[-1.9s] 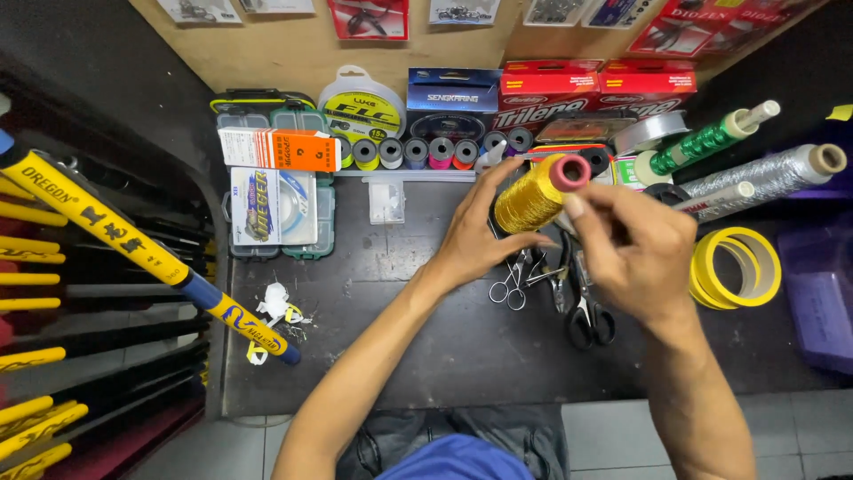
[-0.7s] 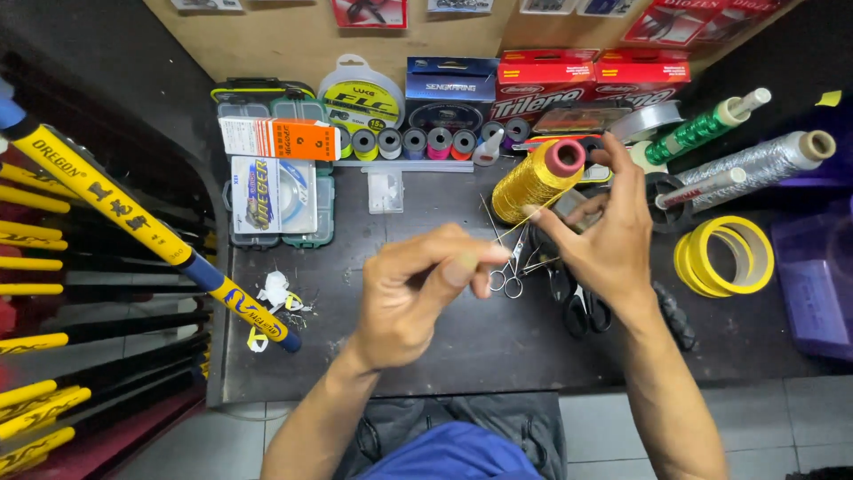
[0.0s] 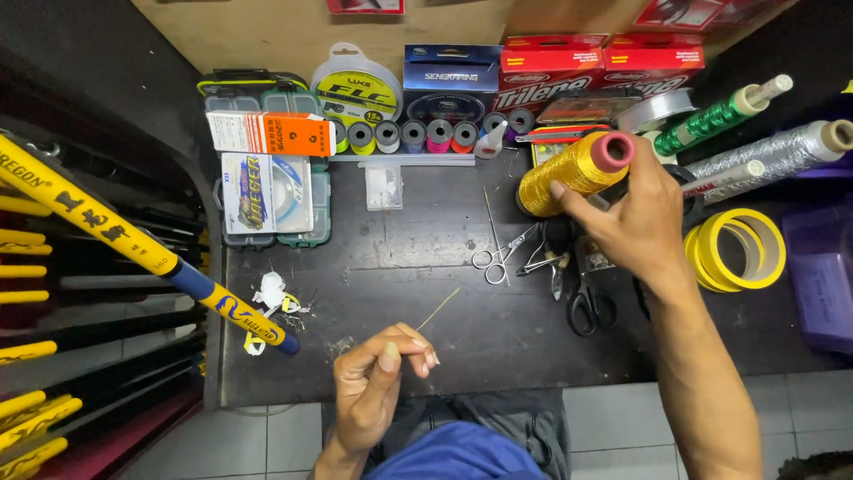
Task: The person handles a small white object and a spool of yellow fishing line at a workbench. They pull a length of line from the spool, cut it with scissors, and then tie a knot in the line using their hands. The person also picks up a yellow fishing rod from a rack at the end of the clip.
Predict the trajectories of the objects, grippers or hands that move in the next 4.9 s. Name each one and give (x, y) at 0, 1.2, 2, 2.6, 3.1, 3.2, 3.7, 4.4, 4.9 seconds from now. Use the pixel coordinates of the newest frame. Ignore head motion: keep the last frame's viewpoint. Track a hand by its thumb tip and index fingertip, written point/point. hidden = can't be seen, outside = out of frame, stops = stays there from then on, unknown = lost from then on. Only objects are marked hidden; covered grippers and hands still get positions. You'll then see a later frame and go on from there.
gold thread cone: (573, 173) (570, 175) (772, 266) (751, 238) (768, 218) stops
length of yellow thread: (437, 309) (422, 295) (432, 361) (416, 378) (426, 367) (427, 366) (504, 378) (381, 318) (386, 328)
left hand: (392, 353)/(425, 352) (399, 323)/(421, 322) (364, 373)/(396, 367) (313, 400)/(355, 395) (335, 382)/(375, 377) (340, 379)/(377, 373) (398, 388)/(442, 393) (347, 365)/(378, 357) (350, 375)/(382, 367)
right hand: (558, 186)/(603, 150) (605, 230)/(647, 197) (726, 264)/(797, 242) (710, 235)/(783, 225) (722, 213)/(793, 202) (716, 215)/(800, 202) (566, 379)/(528, 288) (640, 307)/(673, 277) (670, 318)/(684, 291)

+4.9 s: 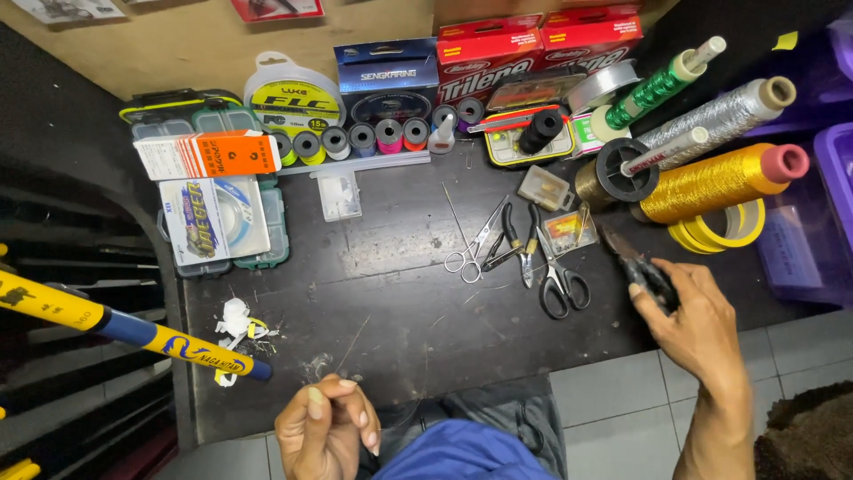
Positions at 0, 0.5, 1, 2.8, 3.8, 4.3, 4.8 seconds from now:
large black-handled pliers: (640, 269) (707, 281) (425, 198) (422, 181) stops
length of yellow thread: (352, 344) (336, 343) (366, 350) (486, 359) (398, 327) (398, 310) (398, 310)
left hand: (319, 399)/(352, 385) (299, 409)/(334, 395) (324, 406)/(359, 396) (236, 461)/(278, 450) (347, 366)/(367, 354) (380, 342)/(327, 308) outside/(590, 458)
right hand: (641, 290)/(652, 261) (741, 307)/(718, 284) (441, 218)/(449, 177) (514, 360)/(526, 332) (543, 293)/(546, 297) (668, 427)/(668, 425) unknown

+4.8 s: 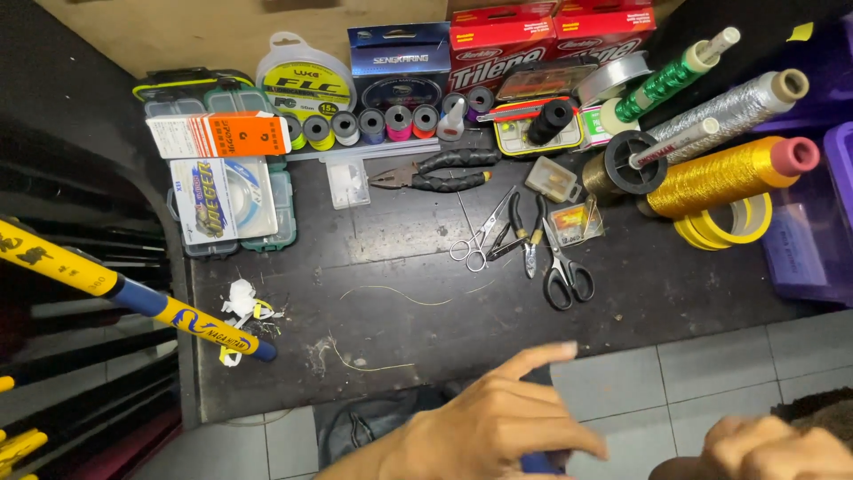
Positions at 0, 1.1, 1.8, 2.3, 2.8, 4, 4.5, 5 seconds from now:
length of yellow thread: (407, 297) (407, 297) (382, 296) (366, 295) (484, 282) (446, 231) (449, 210) (419, 211)
left hand: outside/(600, 443) (354, 387)/(351, 387) (352, 379)/(349, 381) (361, 365)/(355, 369) (358, 363)/(355, 365) (449, 268)/(425, 198) (415, 218)/(423, 220) (370, 223)/(367, 238)

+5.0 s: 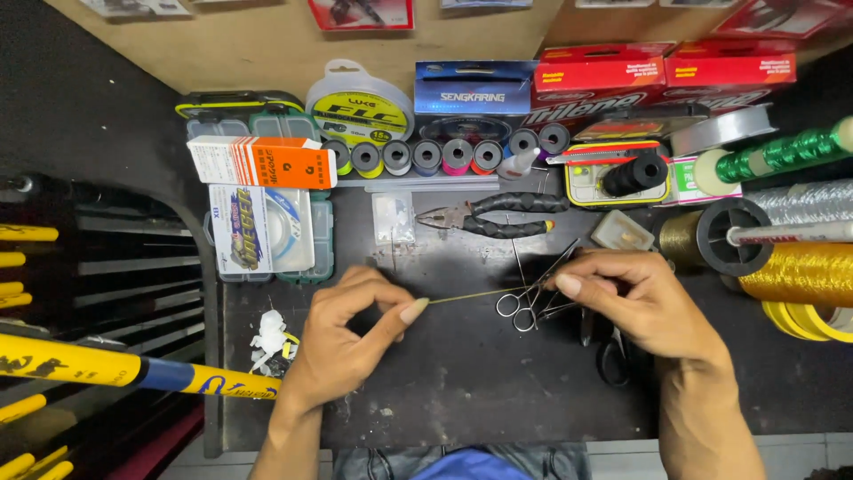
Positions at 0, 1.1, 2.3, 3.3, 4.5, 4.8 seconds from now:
silver nail clipper: hidden hidden hidden (649, 291) (409, 373) (411, 374)
length of yellow thread: (477, 295) (371, 341) (430, 357) (448, 388) stops
left hand: (419, 305)/(413, 319) (355, 352)/(359, 366) (394, 357)/(396, 353) (391, 376)/(386, 359) (403, 365)/(422, 359) (405, 365)/(424, 357)
right hand: (563, 284)/(548, 287) (571, 294)/(559, 283) (496, 367)/(485, 334) (652, 305)/(671, 277) (660, 325)/(656, 272) (657, 322)/(669, 271)

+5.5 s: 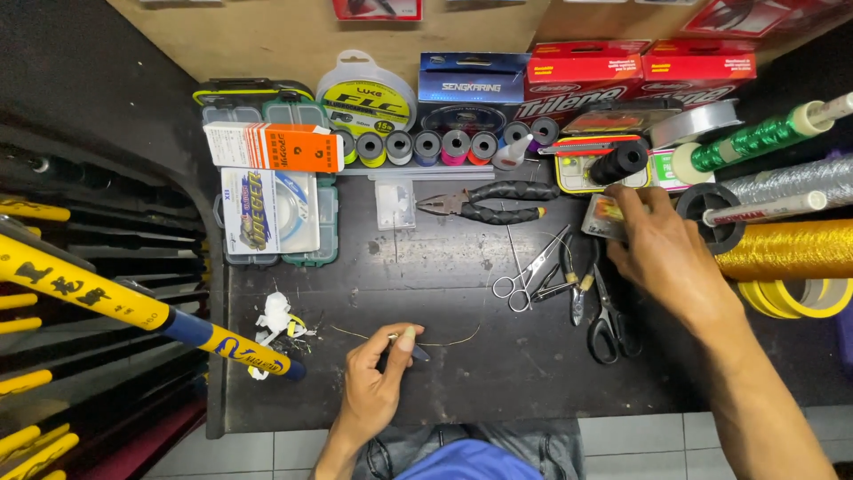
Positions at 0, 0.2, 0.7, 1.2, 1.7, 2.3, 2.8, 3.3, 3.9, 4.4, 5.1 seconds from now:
silver nail clipper: (411, 347) (410, 347) (412, 340) (408, 339) (430, 328) (457, 287) (472, 252) (470, 273) stops
length of yellow thread: (445, 344) (445, 344) (445, 344) (445, 344) (470, 333) (464, 373) stops
left hand: (407, 338)/(423, 334) (407, 338)/(422, 333) (412, 334)/(428, 331) (403, 329)/(423, 327) (433, 324)/(448, 322) (478, 292)/(443, 313) (491, 263)/(465, 251) (410, 447)/(410, 432) outside (339, 463)/(337, 453) outside/(387, 469)
right hand: (616, 252)/(616, 197) (620, 249)/(620, 190) (561, 269)/(584, 275) (592, 381)/(600, 376) (587, 312)/(588, 294) (568, 303)/(563, 278) (558, 288)/(554, 276) (579, 399)/(572, 376) (547, 471)/(538, 444) (427, 479)/(429, 424) (477, 476)/outside

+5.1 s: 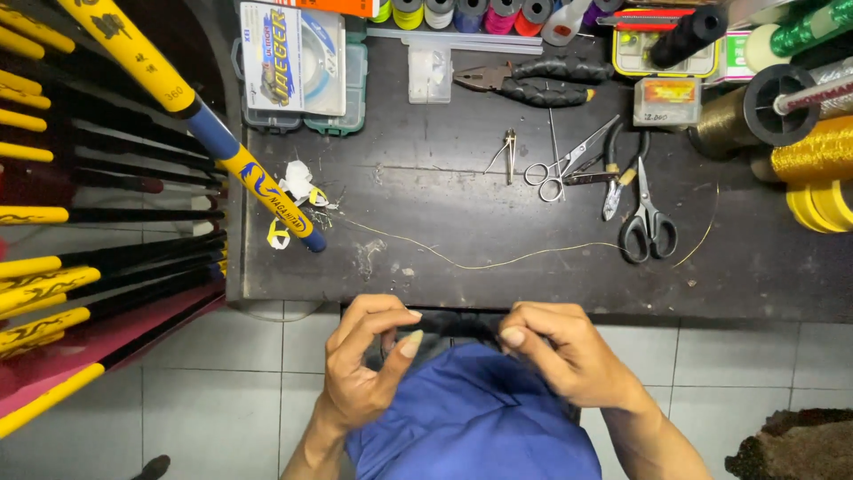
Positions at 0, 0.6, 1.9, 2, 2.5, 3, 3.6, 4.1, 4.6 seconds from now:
yellow and blue fishing rod: (168, 91) (168, 91) (168, 91) (168, 91) (168, 91) (168, 91) (168, 91) (168, 91) outside
left hand: (413, 337)/(417, 318) (349, 318)/(358, 314) (547, 321)/(544, 248) (553, 309)/(560, 287) (500, 201)/(509, 222) (523, 164)/(511, 196) (515, 165)/(512, 188) outside outside
right hand: (508, 332)/(511, 353) (476, 368)/(488, 373) (579, 274)/(578, 278) (617, 255)/(613, 263) (620, 225)/(614, 205) (589, 180)/(577, 190) (554, 192)/(531, 198) (582, 183)/(565, 195) (581, 180)/(565, 195)

